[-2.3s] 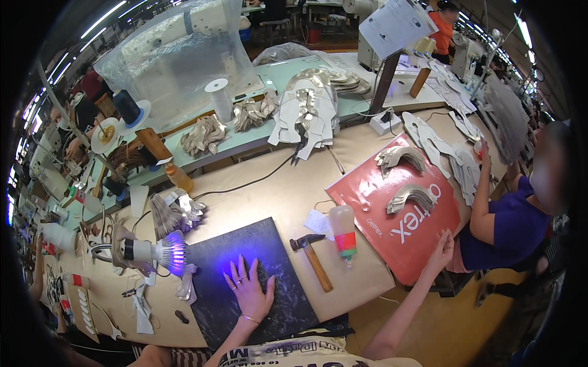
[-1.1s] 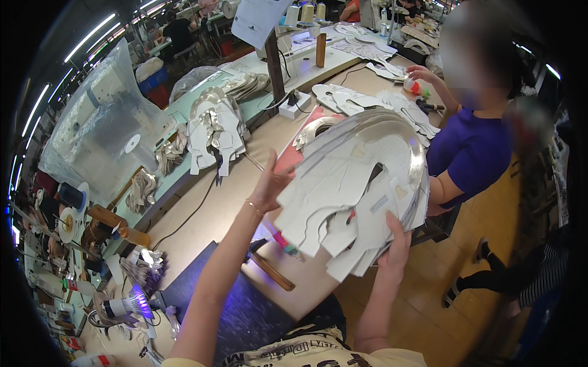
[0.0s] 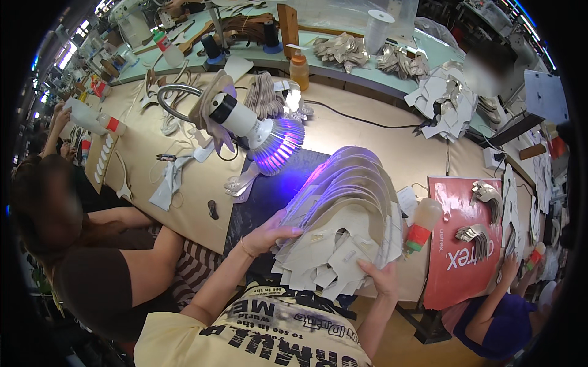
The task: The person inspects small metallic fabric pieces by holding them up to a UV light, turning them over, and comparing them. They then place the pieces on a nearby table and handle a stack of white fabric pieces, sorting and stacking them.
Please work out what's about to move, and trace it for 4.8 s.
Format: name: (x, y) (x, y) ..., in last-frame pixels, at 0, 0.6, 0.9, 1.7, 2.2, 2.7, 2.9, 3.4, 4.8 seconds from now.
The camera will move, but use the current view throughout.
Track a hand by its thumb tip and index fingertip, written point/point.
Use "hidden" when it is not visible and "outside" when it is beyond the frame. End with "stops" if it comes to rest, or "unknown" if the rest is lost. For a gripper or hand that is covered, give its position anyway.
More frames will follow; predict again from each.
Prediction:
stack of white fabric shoe uppers: (342, 220) (328, 212) (327, 205) (329, 200) (329, 202) (330, 205) (332, 204) (329, 191) (338, 204)
labelled bundle of metallic fabric pieces: (265, 97) (265, 97) (265, 97) (265, 97) (265, 97) (265, 97) (265, 97) (265, 97) (274, 116)
left hand: (301, 231)/(309, 203) (300, 200)/(307, 203) (308, 213)/(309, 207) (304, 210)/(306, 203) (306, 214)/(307, 202) (317, 231)/(309, 189) (324, 242)/(307, 187) (328, 226)/(308, 173) (327, 236)/(330, 220)
right hand: (359, 263)/(375, 236) (370, 246)/(414, 210) (352, 217)/(392, 170) (353, 216)/(382, 178) (357, 220)/(378, 189) (366, 215)/(397, 182) (368, 224)/(397, 183) (380, 197)/(399, 159) (281, 117)/(275, 104)

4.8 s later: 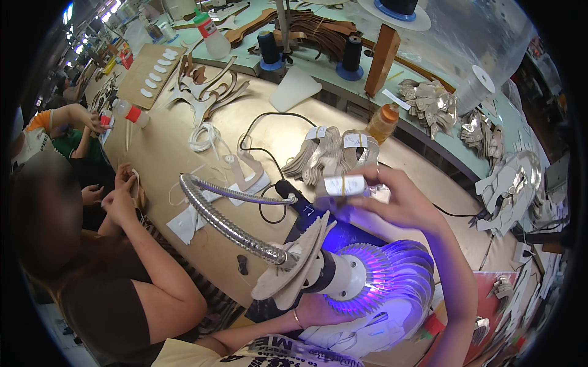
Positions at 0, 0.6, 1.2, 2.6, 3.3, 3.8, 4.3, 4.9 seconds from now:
stack of white fabric shoe uppers: (381, 303) (374, 307) (368, 306) stops
labelled bundle of metallic fabric pieces: (345, 191) (432, 222) (410, 218) (412, 206) (402, 179) (408, 185) (408, 185) hidden
thick labelled bundle of metallic fabric pieces: (312, 156) (312, 156) (312, 156) (312, 156) (316, 147) (320, 149) (391, 171) (418, 219)
left hand: (357, 318)/(362, 295) (338, 299)/(333, 272) (400, 208)/(402, 203) (392, 204)/(395, 206) (325, 152)/(292, 129) (329, 155)/(287, 129) (354, 187)/(320, 144) (392, 190)/(411, 201)
right hand: (355, 200)/(350, 174) (451, 229)/(447, 197) (432, 209)/(425, 172) (425, 184)/(421, 160) (401, 158)/(406, 146) (309, 139)/(317, 127) (416, 164)/(409, 128) (459, 210)/(447, 175)

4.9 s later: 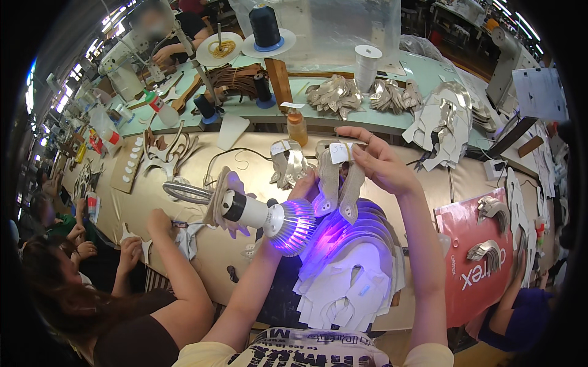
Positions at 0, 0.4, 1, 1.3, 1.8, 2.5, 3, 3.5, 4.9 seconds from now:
thick labelled bundle of metallic fabric pieces: (338, 176) (333, 175) (331, 181) (332, 181) (335, 179) (334, 180) (333, 182) (335, 182) (385, 226)
small rubber-banded bundle of metallic pieces: (253, 250) (253, 250) (253, 250) (253, 250) (247, 254) (218, 260) (144, 216) (154, 180) hidden
left hand: (309, 166)/(333, 168) (309, 174)/(334, 178) (327, 184)/(338, 179) (333, 182)/(344, 176) (299, 241)/(290, 219) (225, 259)/(215, 229) (142, 216)/(136, 183) (172, 166)/(153, 162) (385, 304)/(358, 254)
right hand: (354, 149)/(338, 133) (345, 150)/(331, 137) (337, 157)/(327, 151) (339, 155)/(328, 151) (343, 156)/(335, 148) (345, 153)/(336, 144) (342, 153)/(333, 144) (341, 155)/(333, 146) (404, 190)/(387, 170)

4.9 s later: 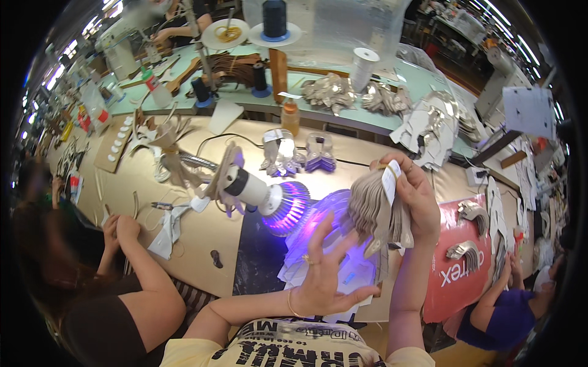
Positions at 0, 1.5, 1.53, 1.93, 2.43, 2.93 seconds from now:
thick labelled bundle of metallic fabric pieces: (379, 206) (371, 237) (368, 237) (368, 233) (362, 231) (356, 229)
left hand: (376, 285)/(353, 232) (262, 330)/(262, 323) (259, 334)/(259, 326) (254, 331)/(257, 323) (264, 327)/(266, 322) (274, 324)/(276, 313)
right hand: (397, 176)/(381, 158) (377, 210)/(373, 205) (376, 210)/(373, 205) (375, 210)/(371, 202) (370, 208)/(367, 200) (365, 206)/(364, 197)

